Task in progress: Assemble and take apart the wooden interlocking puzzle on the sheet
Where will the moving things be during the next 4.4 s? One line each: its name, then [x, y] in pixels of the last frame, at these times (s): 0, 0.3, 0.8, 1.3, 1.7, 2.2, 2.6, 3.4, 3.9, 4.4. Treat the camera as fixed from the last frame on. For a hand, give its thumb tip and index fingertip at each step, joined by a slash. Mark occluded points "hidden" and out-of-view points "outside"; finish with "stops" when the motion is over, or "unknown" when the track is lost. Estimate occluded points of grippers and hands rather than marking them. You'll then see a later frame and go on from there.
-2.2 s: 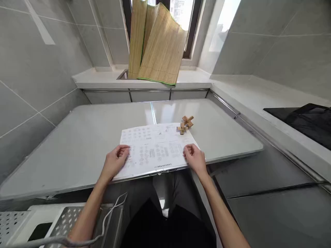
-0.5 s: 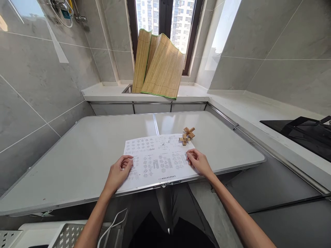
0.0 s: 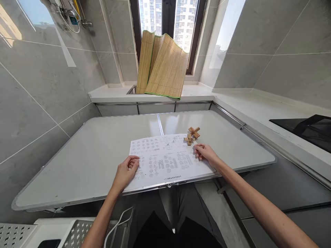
notched wooden puzzle slat: [193, 133] [193, 133] [175, 139] [168, 163] [168, 162] [167, 168] [166, 158] [167, 164] [167, 162] [172, 170]
notched wooden puzzle slat: [194, 134] [193, 134] [176, 137] [168, 159] [170, 159] [169, 163] [161, 161] [162, 164] [162, 163] [167, 170]
slotted wooden puzzle slat: [197, 131] [196, 131] [176, 139] [171, 160] [171, 160] [168, 165] [172, 153] [171, 160] [171, 159] [179, 168]
left hand: [139, 161]/[139, 160] [139, 161]/[140, 161] [150, 160]/[148, 156] [171, 177]/[168, 149] [172, 175]/[168, 152] [168, 183]/[169, 154] [173, 175]/[168, 147] [171, 180]/[165, 154] [171, 180]/[165, 152] [173, 188]/[173, 156]
right hand: [193, 147]/[195, 148] [192, 135]/[196, 140] [180, 141]/[178, 144] [175, 163]/[171, 164] [175, 162]/[171, 163] [177, 170]/[173, 175] [169, 164]/[165, 167] [174, 158]/[176, 171] [174, 157]/[176, 169] [174, 169]/[172, 174]

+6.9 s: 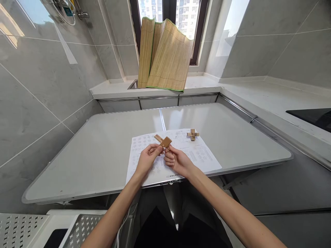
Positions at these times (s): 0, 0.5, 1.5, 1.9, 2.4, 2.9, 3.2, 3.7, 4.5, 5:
notched wooden puzzle slat: [159, 148] [147, 139] [141, 142] stops
notched wooden puzzle slat: [160, 139] [164, 133] [161, 141] stops
slotted wooden puzzle slat: [166, 143] [169, 136] [166, 141] [166, 141] [170, 142] stops
left hand: [162, 147]/[162, 147] [147, 139]/[145, 141] [161, 137]/[161, 141] [160, 140]/[162, 142] [159, 140]/[160, 142] [158, 139]/[159, 143] stops
right hand: [166, 143]/[168, 151] [170, 135]/[171, 144] [169, 138]/[167, 148] [173, 136]/[166, 142] [172, 138]/[170, 140] stops

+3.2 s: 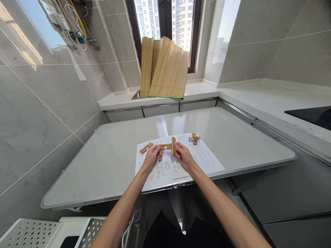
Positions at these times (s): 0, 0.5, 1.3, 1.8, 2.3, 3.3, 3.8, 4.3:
slotted wooden puzzle slat: [173, 146] [173, 146] [173, 148] [173, 147] [184, 144] [173, 153] [171, 155] hidden
left hand: [161, 145]/[162, 149] [161, 145]/[162, 148] [160, 146]/[162, 148] [160, 146]/[162, 148] [158, 144]/[160, 148] [166, 151]/[163, 155] [173, 158]/[176, 149] [164, 159]/[170, 149]
right hand: [174, 143]/[173, 147] [174, 143]/[174, 146] [174, 145]/[174, 147] [174, 144]/[174, 146] [182, 141]/[182, 144] [175, 147]/[177, 147] [177, 147]/[176, 145] [176, 149]/[175, 146]

